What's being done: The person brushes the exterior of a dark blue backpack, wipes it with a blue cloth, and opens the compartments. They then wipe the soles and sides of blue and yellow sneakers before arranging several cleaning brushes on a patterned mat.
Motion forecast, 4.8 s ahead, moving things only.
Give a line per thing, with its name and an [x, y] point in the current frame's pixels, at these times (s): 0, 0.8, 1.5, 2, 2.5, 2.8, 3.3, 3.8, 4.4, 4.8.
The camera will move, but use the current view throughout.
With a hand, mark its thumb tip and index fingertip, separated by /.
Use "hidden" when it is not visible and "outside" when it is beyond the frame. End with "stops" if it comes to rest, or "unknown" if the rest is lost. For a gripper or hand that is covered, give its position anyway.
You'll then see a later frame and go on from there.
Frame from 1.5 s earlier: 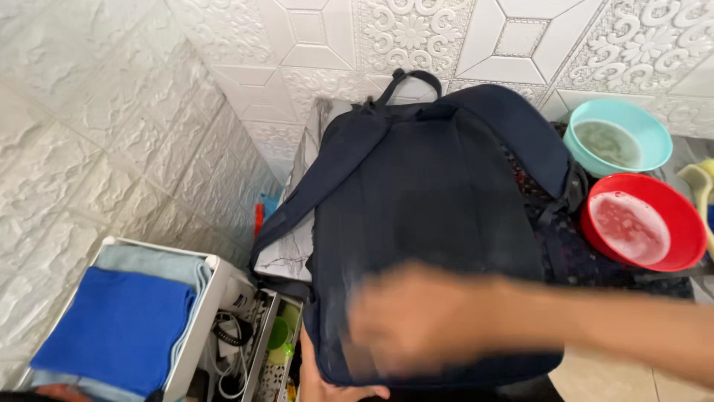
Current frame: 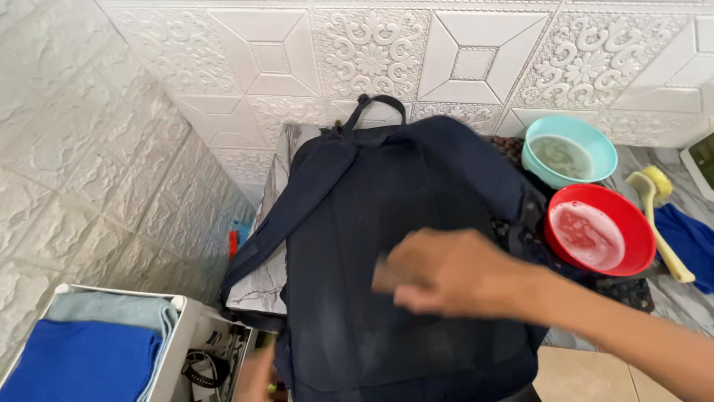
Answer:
dark blue backpack: [402, 262] [411, 274] [409, 261] stops
wooden scrub brush with black bristles: [386, 276] [388, 213] [418, 221] [380, 191] [382, 191] [385, 191] [368, 193] [368, 194] [367, 199] [363, 194]
thin black detail brush: [619, 285] [619, 285] hidden hidden [608, 216] [452, 258] [400, 201] [416, 243] [606, 239] [412, 230]
right hand: [399, 305]/[395, 275] [387, 238]/[394, 227] [672, 293]/[662, 277] [644, 310]/[633, 291] [638, 246]/[623, 223] [497, 273]/[471, 253] [425, 224]/[415, 220] [445, 253]/[431, 252] [630, 252]/[616, 237] [450, 246]/[432, 233]

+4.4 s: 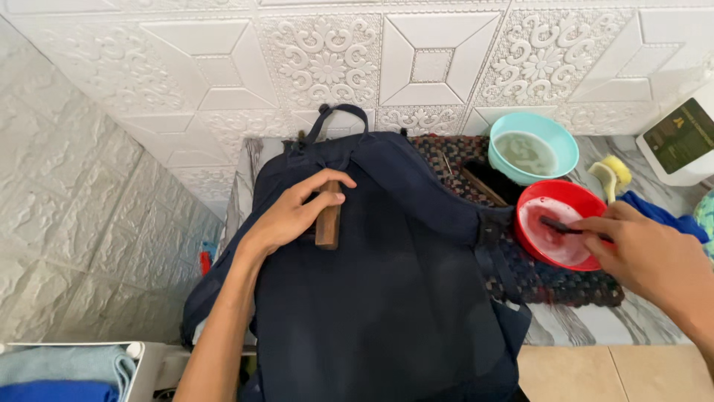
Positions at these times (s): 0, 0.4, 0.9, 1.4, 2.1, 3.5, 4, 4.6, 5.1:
wooden scrub brush with black bristles: [328, 214] [322, 210] [321, 207] [316, 205] [317, 205] [547, 291] [653, 281] [638, 280] [638, 280]
thin black detail brush: [569, 229] [377, 243] [367, 217] [358, 194] [346, 220] hidden [600, 303] stops
blue wiping cloth: [664, 214] [664, 214] [664, 214] [664, 214] [664, 214] [664, 214] [664, 214] [656, 228] outside
left hand: [343, 199]/[355, 195] [335, 190]/[354, 180] [329, 186]/[345, 170] [325, 182]/[341, 168] [323, 180]/[337, 166] [600, 297]/[568, 279] [556, 295]/[549, 265] [379, 207]/[386, 161] [293, 217]/[280, 170]
right hand: [592, 241]/[578, 226] [416, 258]/[397, 246] [388, 259]/[387, 261] [382, 227]/[375, 225] [365, 246]/[362, 245] [580, 343]/[597, 290] [669, 304]/[668, 285] [676, 255]/[677, 209] [713, 215]/[684, 125]

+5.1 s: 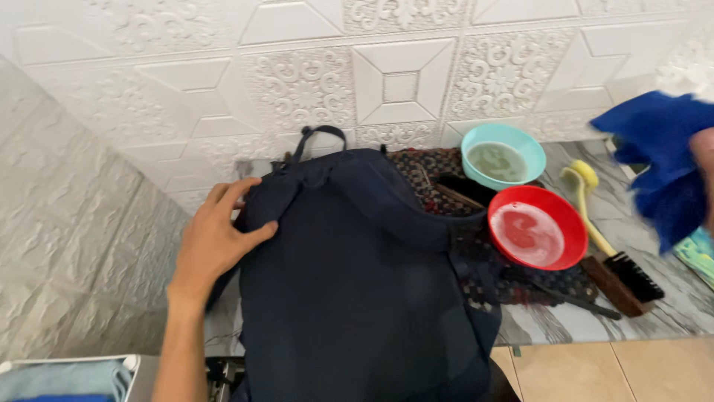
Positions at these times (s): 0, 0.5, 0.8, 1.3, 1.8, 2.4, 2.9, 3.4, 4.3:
blue wiping cloth: [664, 156] [329, 234] [322, 211] [305, 198] [271, 187] [251, 248] [274, 191] [336, 208] [336, 184]
left hand: [276, 229]/[263, 187] [259, 185]/[256, 160] [265, 187]/[254, 171] [258, 188]/[251, 177] stops
right hand: [650, 205]/[620, 126] [349, 236]/[329, 222] [340, 218]/[306, 204] [309, 212]/[310, 202] [276, 202]/[276, 191] [260, 266]/[246, 256] [287, 224]/[281, 213] [353, 212]/[344, 203] [370, 182]/[355, 176]

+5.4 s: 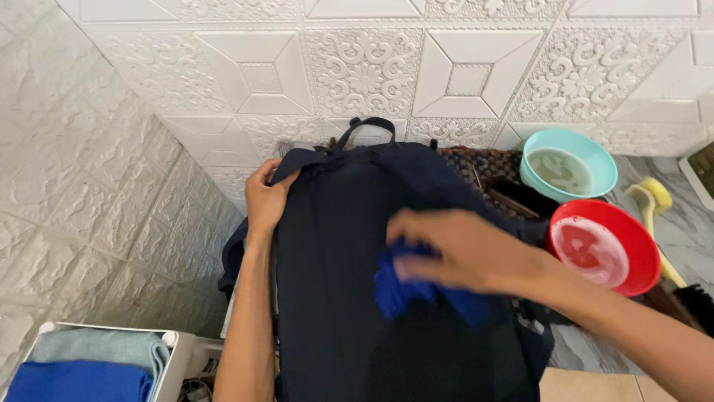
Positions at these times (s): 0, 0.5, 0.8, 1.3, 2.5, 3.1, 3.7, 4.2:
blue wiping cloth: [413, 281] [385, 272] [407, 288] [446, 396] [417, 152] [477, 394] [382, 182] outside
right hand: [411, 283]/[393, 260] [403, 307]/[393, 285] [434, 306]/[409, 280] outside/[446, 401] [434, 160]/[423, 158] outside [407, 195]/[383, 194] [430, 401]/[406, 398]

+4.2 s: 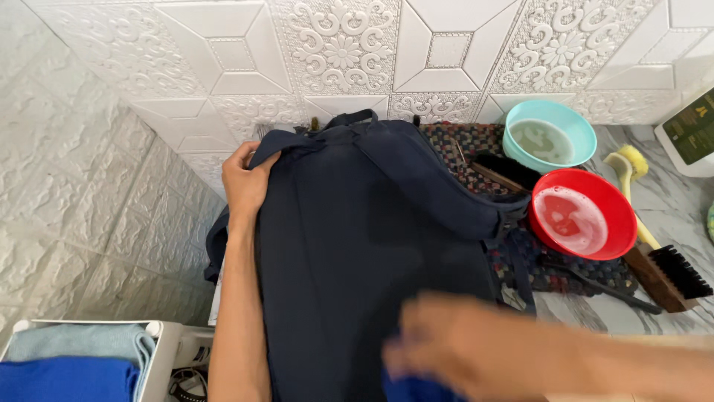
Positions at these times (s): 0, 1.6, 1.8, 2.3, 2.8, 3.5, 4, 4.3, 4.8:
blue wiping cloth: [413, 382] [300, 394] [262, 162] [330, 374] [300, 167] [324, 314] [335, 171] [392, 366] [391, 141]
right hand: [419, 372]/[395, 370] [314, 374]/[322, 374] [293, 193]/[265, 188] [344, 392]/[346, 383] [328, 205]/[309, 196] [355, 314]/[342, 294] [375, 185]/[344, 178] [430, 363]/[404, 367] [420, 152]/[390, 135]

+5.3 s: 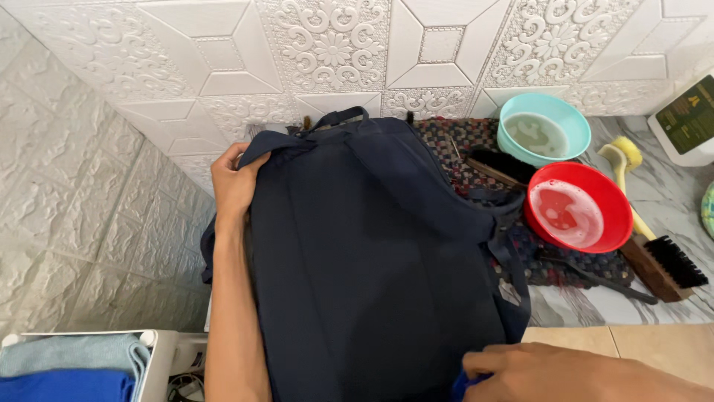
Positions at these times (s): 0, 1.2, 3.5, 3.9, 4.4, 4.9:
dark blue backpack: [368, 262] [374, 266] [349, 247] [375, 248] [393, 255] [393, 255]
wooden scrub brush with black bristles: [663, 267] [663, 267] [668, 263] [696, 189] [605, 186] [396, 243]
blue wiping cloth: [466, 385] [679, 201] outside stops
left hand: [271, 158]/[266, 154] [265, 227]/[232, 223] [254, 324]/[252, 294] [446, 387]/[458, 355] [482, 371]/[503, 349] [454, 353]/[464, 331]
right hand: outside [643, 206]/[643, 192] [658, 294]/[665, 259] [683, 214]/outside [591, 208]/[587, 171] [412, 256]/[388, 250]

